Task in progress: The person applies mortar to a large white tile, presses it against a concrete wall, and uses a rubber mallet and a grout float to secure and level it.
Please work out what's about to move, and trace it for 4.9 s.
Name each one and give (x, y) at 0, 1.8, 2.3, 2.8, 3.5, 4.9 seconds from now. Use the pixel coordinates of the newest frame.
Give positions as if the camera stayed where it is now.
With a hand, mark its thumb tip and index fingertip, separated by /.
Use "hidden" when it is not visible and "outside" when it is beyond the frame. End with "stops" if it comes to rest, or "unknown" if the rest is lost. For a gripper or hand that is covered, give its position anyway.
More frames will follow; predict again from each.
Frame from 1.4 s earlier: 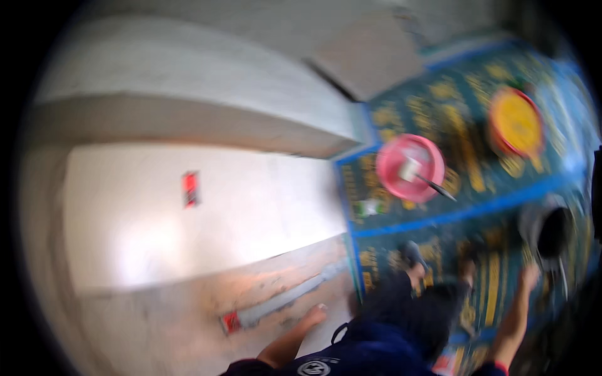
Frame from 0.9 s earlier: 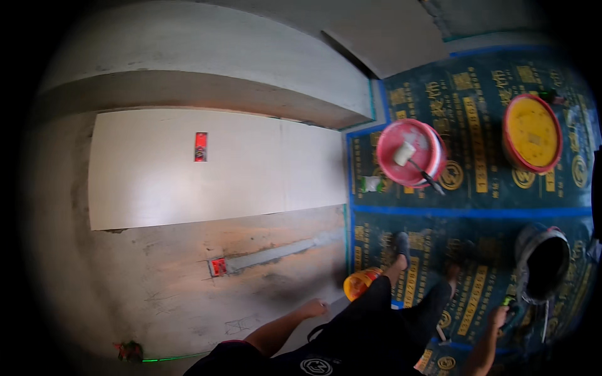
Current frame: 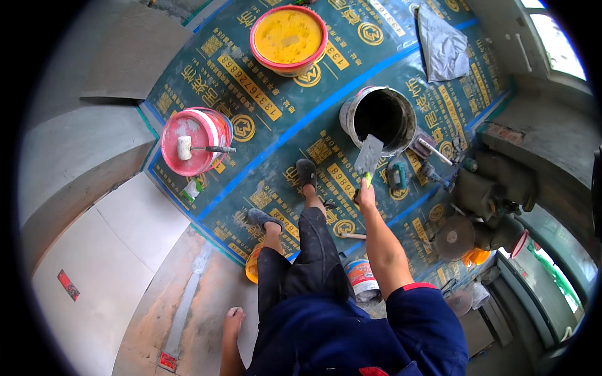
steel trowel with green handle: (368, 161) (174, 260) (163, 285) (154, 305) (118, 357) hidden
right hand: (363, 177)/(360, 182) (187, 269)/(189, 262) (174, 292)/(178, 286) (169, 312)/(169, 303) (143, 364)/(140, 357) unknown

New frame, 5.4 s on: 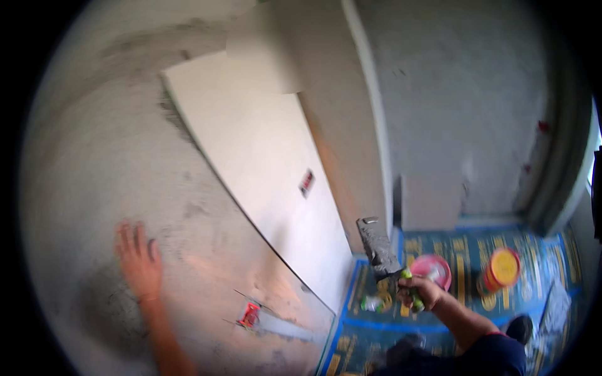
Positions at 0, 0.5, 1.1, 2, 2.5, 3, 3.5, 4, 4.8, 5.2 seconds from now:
steel trowel with green handle: (384, 258) (494, 332) (505, 340) (505, 340) (505, 340) (505, 340) (505, 340) hidden hidden hidden
red rubber float with white handle: hidden (513, 370) (513, 370) (513, 370) (513, 370) (500, 370) outside (489, 342) (349, 167) (295, 134)
left hand: (148, 243)/(133, 223) (235, 283)/(220, 265) (359, 331)/(352, 328) (404, 315)/(399, 315) (412, 352)/(406, 351) outside outside (341, 356)/(329, 357) (249, 125)/(228, 119) (252, 122)/(242, 110)
right hand: (402, 279)/(400, 286) (491, 333)/(487, 336) (491, 353)/(492, 355) outside outside outside outside (509, 356)/(511, 360) (377, 176)/(380, 186) (312, 153)/(311, 163)

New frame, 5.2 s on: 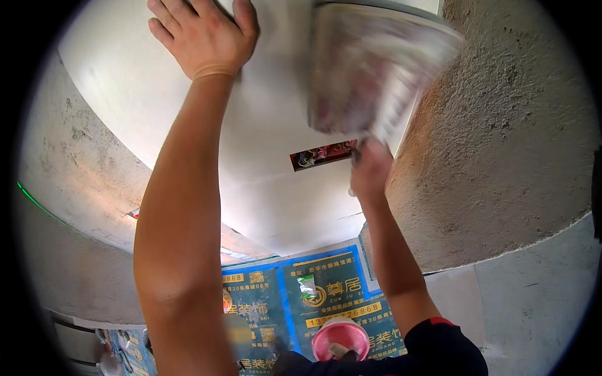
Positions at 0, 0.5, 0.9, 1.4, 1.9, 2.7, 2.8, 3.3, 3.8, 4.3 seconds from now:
red rubber float with white handle: (376, 75) (352, 66) (358, 49) outside hidden hidden hidden hidden outside outside
left hand: outside (238, 4)/outside outside (217, 20)/(171, 4) unknown
right hand: (369, 142)/(361, 152) (366, 116)/(354, 137) (358, 107)/(352, 123) (369, 28)/(359, 54) outside unknown

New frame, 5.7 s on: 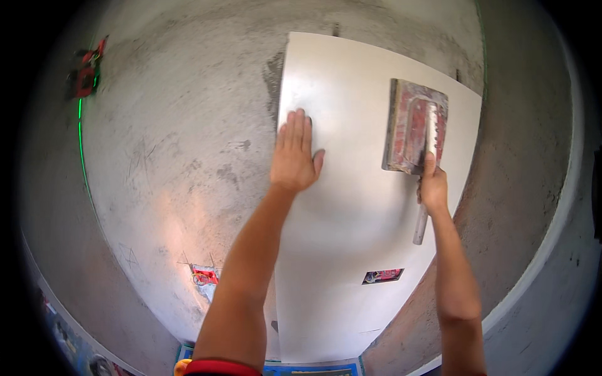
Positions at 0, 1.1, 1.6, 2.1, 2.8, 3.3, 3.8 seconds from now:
red rubber float with white handle: (418, 129) (407, 81) (366, 110) (365, 106) (416, 116) (405, 126) (450, 141)
left hand: (322, 146)/(308, 113) (306, 150)/(303, 122) (309, 148)/(304, 120) unknown
right hand: (431, 153)/(420, 180) (401, 131)/(390, 160) (385, 135)/(380, 164) (389, 129)/(386, 161) (420, 158)/(406, 179) (425, 151)/(413, 176) (459, 170)/(442, 188)

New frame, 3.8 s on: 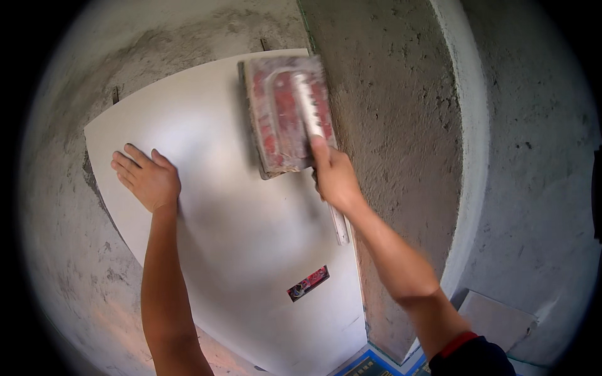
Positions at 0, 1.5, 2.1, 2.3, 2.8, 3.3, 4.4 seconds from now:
red rubber float with white handle: (290, 115) (319, 215) (319, 217) (310, 216) (311, 207) (294, 138) (290, 96)
left hand: (152, 150)/(125, 144) (245, 138)/(197, 130) (238, 145)/(205, 137) (252, 135)/(216, 124) (240, 144)/(207, 134) (231, 163)/(204, 151) unknown
right hand: (314, 141)/(313, 168) (337, 251)/(334, 261) (353, 273)/(355, 263) (331, 260)/(335, 260) (336, 243)/(334, 252) (322, 178)/(320, 195) (317, 121)/(311, 150)

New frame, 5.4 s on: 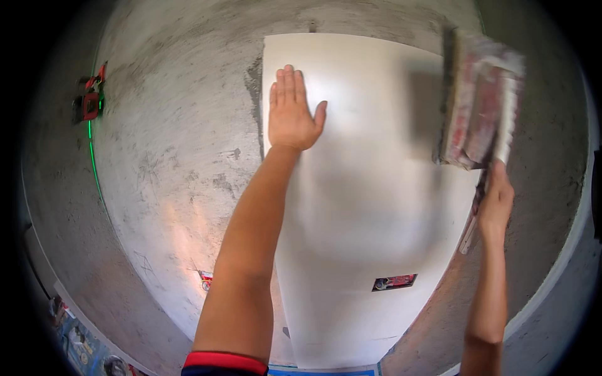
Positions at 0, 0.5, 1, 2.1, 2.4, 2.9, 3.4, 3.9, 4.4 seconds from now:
red rubber float with white handle: (482, 103) (421, 75) (402, 86) (364, 201) (358, 241) (344, 253) (367, 229) (443, 138) (398, 102)
left hand: (323, 103)/(297, 72) (320, 104)/(302, 74) (327, 102)/(304, 69) (320, 99)/(301, 66) (334, 98)/(315, 65) unknown
right hand: (496, 162)/(478, 182) (432, 136)/(421, 169) (417, 139)/(407, 172) (377, 249)/(364, 272) (348, 284)/(342, 295) (345, 295)/(334, 305) (373, 282)/(356, 294) (429, 206)/(409, 221) (415, 153)/(406, 184)

